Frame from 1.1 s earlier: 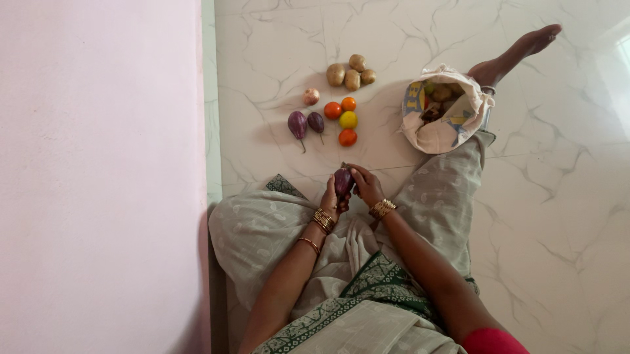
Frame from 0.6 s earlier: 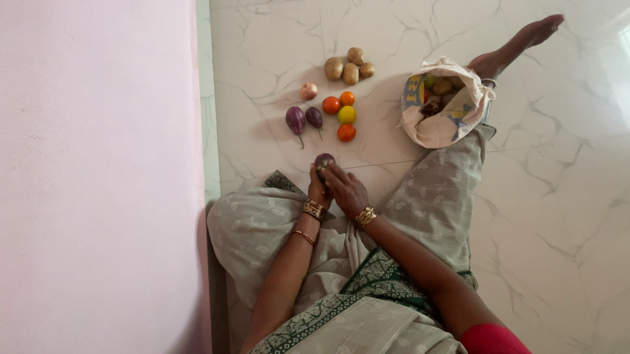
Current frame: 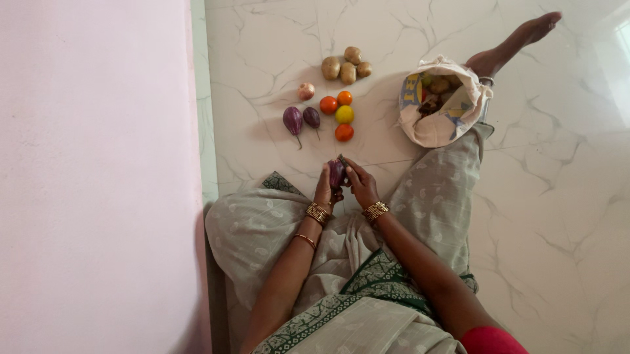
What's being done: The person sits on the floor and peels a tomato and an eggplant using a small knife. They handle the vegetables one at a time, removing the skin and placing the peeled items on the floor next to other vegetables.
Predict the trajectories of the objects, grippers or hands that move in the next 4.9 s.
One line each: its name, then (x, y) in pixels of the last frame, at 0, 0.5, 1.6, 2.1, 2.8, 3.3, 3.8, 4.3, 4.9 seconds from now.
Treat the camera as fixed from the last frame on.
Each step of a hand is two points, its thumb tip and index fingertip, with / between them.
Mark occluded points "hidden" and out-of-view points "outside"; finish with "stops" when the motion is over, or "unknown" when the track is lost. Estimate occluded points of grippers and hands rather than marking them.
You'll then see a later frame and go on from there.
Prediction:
purple eggplant: (337, 174) (323, 164) (340, 177) (321, 164) (338, 173) (331, 165) (332, 171) (335, 170) (327, 172)
left hand: (320, 164)/(341, 174) (304, 166)/(327, 169) (329, 166)/(344, 179) (307, 165)/(326, 176) (325, 167)/(344, 187) (318, 163)/(337, 179) (321, 164)/(339, 180) (323, 163)/(340, 180) (316, 166)/(333, 177)
right hand: (348, 169)/(345, 159) (329, 187)/(323, 174) (344, 166)/(339, 156) (333, 189)/(327, 177) (350, 167)/(347, 163) (336, 178)/(330, 167) (346, 175)/(345, 164) (338, 156)/(338, 151) (331, 163)/(325, 155)

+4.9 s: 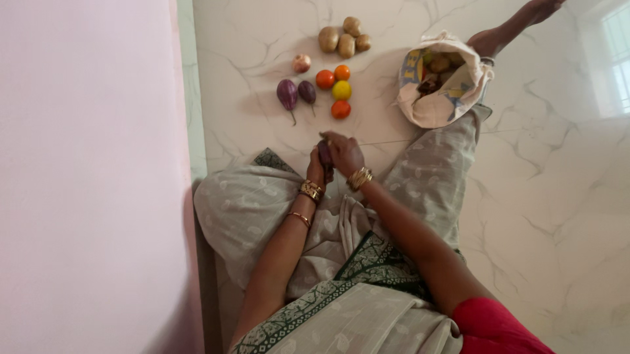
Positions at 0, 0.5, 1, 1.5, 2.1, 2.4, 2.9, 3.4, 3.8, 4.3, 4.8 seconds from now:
purple eggplant: (325, 152) (325, 150) (320, 151) (327, 155) (337, 154) (328, 144) (348, 164) (324, 155) (346, 165) (324, 154) (322, 153)
left hand: (314, 146)/(331, 158) (309, 149)/(329, 151) (306, 144)/(327, 154) (312, 146)/(333, 160) (326, 142)/(342, 160) (315, 138)/(334, 146) (347, 157)/(343, 157) (307, 149)/(325, 152) (335, 153)/(348, 164) (304, 152)/(327, 157) (305, 151)/(330, 160)
right hand: (330, 143)/(324, 134) (328, 169)/(320, 156) (324, 171)/(318, 160) (335, 142)/(329, 138) (348, 139)/(344, 135) (343, 162)/(342, 148) (355, 147)/(351, 140) (335, 183)/(331, 166) (355, 148)/(347, 145) (337, 180)/(326, 164) (341, 175)/(333, 163)

